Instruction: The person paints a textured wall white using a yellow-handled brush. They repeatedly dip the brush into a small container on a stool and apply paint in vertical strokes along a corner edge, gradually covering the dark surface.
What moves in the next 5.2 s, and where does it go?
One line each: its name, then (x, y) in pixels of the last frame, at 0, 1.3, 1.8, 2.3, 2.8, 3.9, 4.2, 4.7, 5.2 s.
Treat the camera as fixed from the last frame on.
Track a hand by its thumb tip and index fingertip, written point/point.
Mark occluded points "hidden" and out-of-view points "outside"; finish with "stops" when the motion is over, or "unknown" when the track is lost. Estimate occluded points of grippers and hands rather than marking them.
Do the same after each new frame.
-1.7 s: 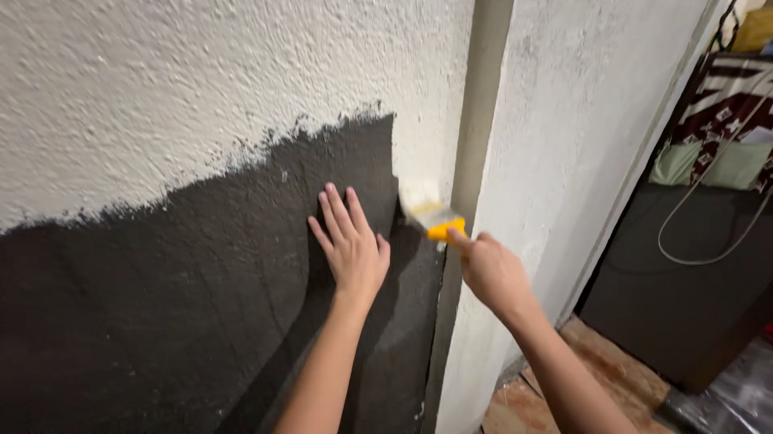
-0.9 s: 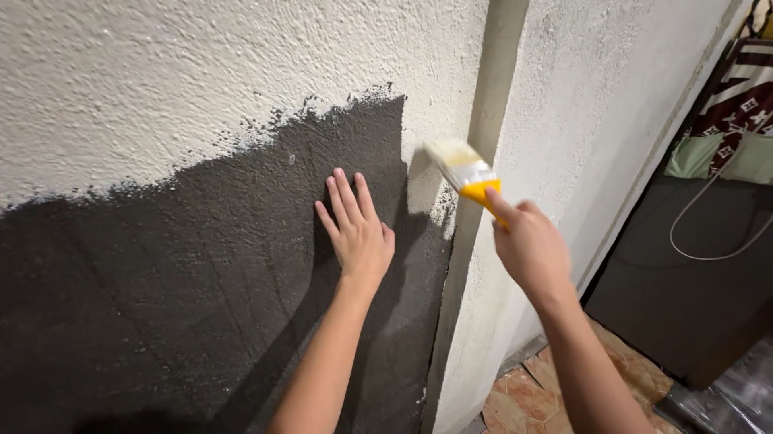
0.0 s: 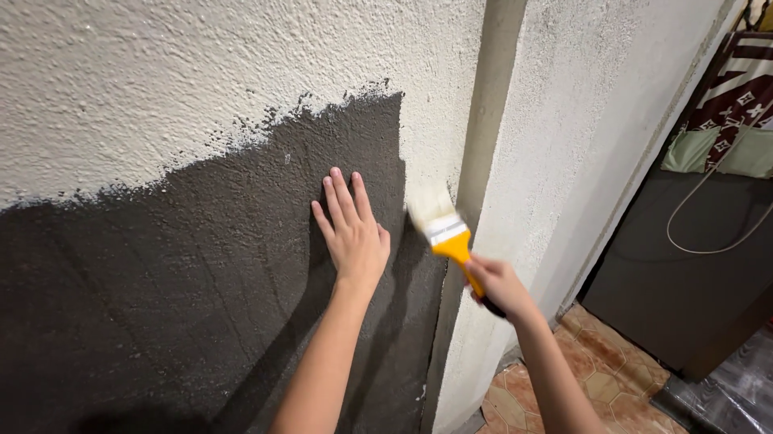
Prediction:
yellow-handled paintbrush: (453, 246) (449, 240) (465, 234) (463, 243) (466, 238) (495, 200) (475, 260) (476, 262) (466, 272)
right hand: (470, 260)/(462, 263) (463, 254)/(462, 237) (483, 251)/(483, 238) (472, 260)/(473, 244) (477, 256)/(476, 239) (498, 229)/(505, 207) (483, 270)/(486, 271) (482, 275)/(484, 272) (472, 279)/(473, 273)

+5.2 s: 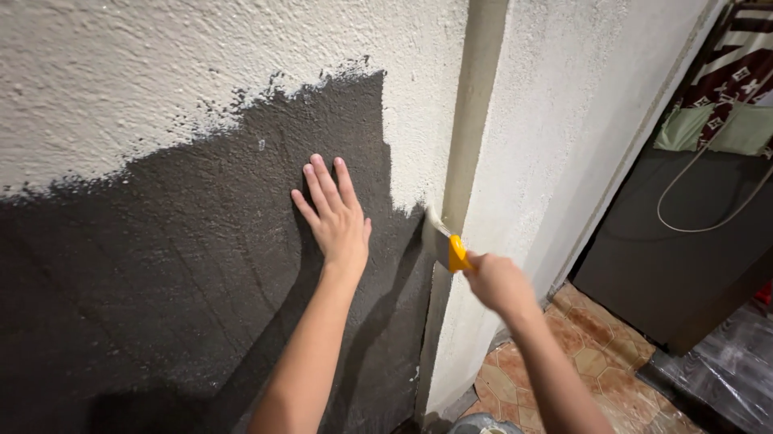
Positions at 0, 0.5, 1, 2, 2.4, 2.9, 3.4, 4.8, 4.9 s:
yellow-handled paintbrush: (458, 254) (454, 242) (450, 247) (447, 220) (427, 250) (450, 269) (439, 255) (447, 243) (447, 249)
left hand: (368, 219)/(335, 160) (367, 219)/(334, 162) (367, 219)/(336, 159) (366, 225)/(334, 166) (360, 220)/(327, 166) (350, 220)/(330, 165) (334, 207)/(322, 166) stops
right hand: (464, 261)/(465, 256) (466, 253)/(468, 254) (462, 258)/(464, 258) (444, 248)/(450, 237) (432, 271)/(438, 262) (456, 297)/(456, 284) (453, 287)/(454, 271) (457, 266)/(448, 256) (457, 272)/(449, 263)

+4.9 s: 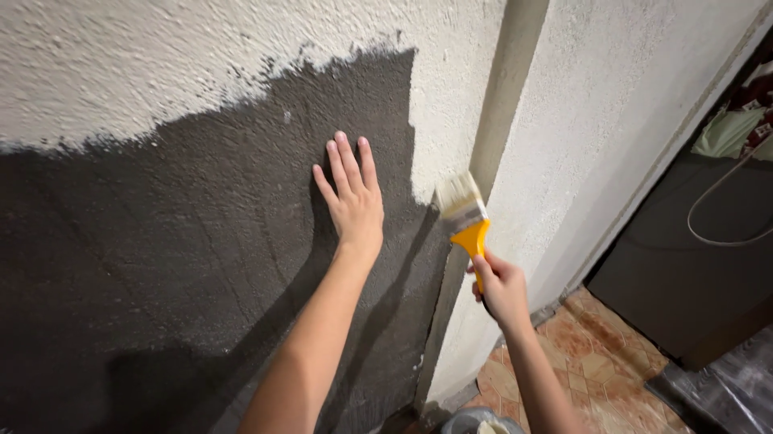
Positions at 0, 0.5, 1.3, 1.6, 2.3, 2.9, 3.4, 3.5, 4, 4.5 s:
yellow-handled paintbrush: (471, 236) (466, 239) (452, 256) (472, 236) (501, 211) (489, 235) (498, 201) (487, 208) (484, 193) (487, 198)
right hand: (479, 260)/(471, 250) (467, 267)/(469, 248) (464, 276)/(460, 270) (481, 258)/(479, 247) (504, 239)/(506, 225) (491, 261)/(488, 252) (489, 238)/(501, 211) (484, 241)/(496, 214) (480, 229)/(486, 203) (489, 235)/(493, 210)

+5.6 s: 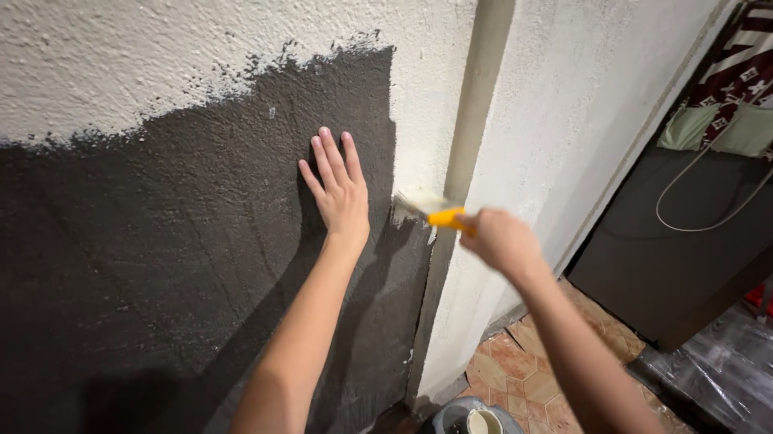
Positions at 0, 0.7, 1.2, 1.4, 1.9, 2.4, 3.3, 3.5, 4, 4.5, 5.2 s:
yellow-handled paintbrush: (446, 218) (466, 214) outside (455, 40) (442, 119) (405, 166) (400, 180) (398, 227) (408, 126) (470, 275) outside
left hand: (346, 174)/(342, 133) (387, 185)/(349, 125) (395, 149)/(362, 78) (389, 159)/(353, 89) (357, 158)/(342, 88) (331, 174)/(312, 112) (330, 208)/(302, 147) (337, 206)/(309, 147) (356, 225)/(330, 161) (437, 282)/(423, 230) outside/(479, 393)
right hand: (467, 235)/(463, 223) (485, 232)/(482, 214) outside (474, 89)/(481, 69) (464, 151)/(463, 133) (419, 200)/(424, 175) (410, 200)/(400, 206) (409, 241)/(403, 259) (431, 173)/(432, 130) (482, 315)/(483, 282) outside

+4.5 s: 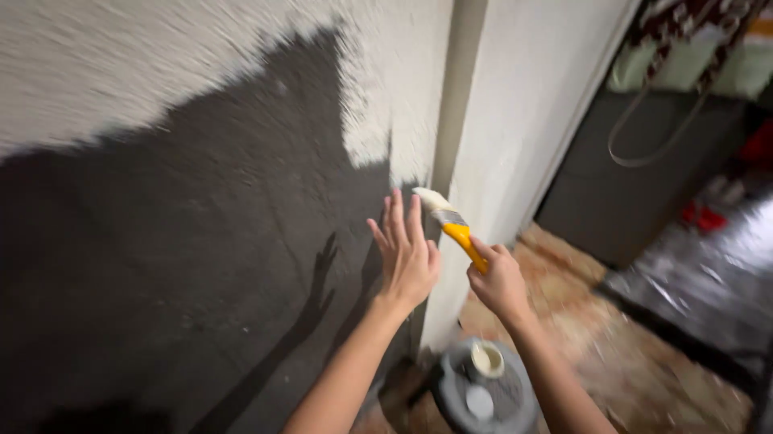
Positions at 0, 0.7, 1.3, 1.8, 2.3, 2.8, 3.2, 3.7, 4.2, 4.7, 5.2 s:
yellow-handled paintbrush: (458, 233) (517, 373) (510, 351) (503, 353) (521, 368) (514, 379) (486, 304) (424, 182) (389, 82) (383, 24) (405, 164)
left hand: (432, 243)/(411, 197) (486, 376)/(480, 338) (470, 379)/(461, 344) (471, 396)/(462, 363) (479, 400)/(469, 367) (464, 391)/(457, 356) (432, 319)/(413, 280) (362, 207)/(337, 152) (317, 186)/(266, 135) (312, 175)/(253, 113) (316, 180)/(272, 119)
right hand: (475, 266)/(471, 237) (522, 385)/(524, 385) (523, 365)/(519, 359) (512, 362)/(513, 361) (528, 385)/(532, 376) (528, 396)/(514, 396) (503, 319)/(484, 320) (449, 216)/(419, 203) (415, 138)/(411, 87) (417, 73)/(406, 46) (427, 181)/(421, 167)

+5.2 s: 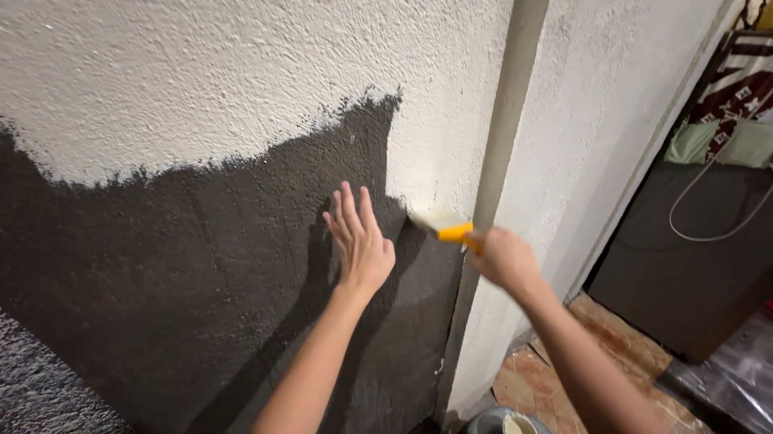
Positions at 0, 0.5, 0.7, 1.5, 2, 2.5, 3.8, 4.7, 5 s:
yellow-handled paintbrush: (455, 233) (452, 255) (456, 239) (438, 200) (433, 268) (434, 272) (475, 249) (493, 251) (505, 233)
left hand: (381, 237)/(358, 188) (369, 252)/(348, 202) (366, 255)/(343, 206) (355, 260)/(330, 211) (354, 258)/(331, 212) (348, 250)/(334, 210) (426, 275)/(410, 243) (441, 276)/(428, 247) (449, 283)/(438, 254)
right hand: (473, 250)/(469, 237) (467, 270)/(465, 263) (474, 258)/(469, 250) (459, 237)/(450, 215) (456, 286)/(449, 273) (457, 292)/(448, 275) (491, 274)/(488, 251) (510, 275)/(507, 257) (518, 258)/(520, 239)

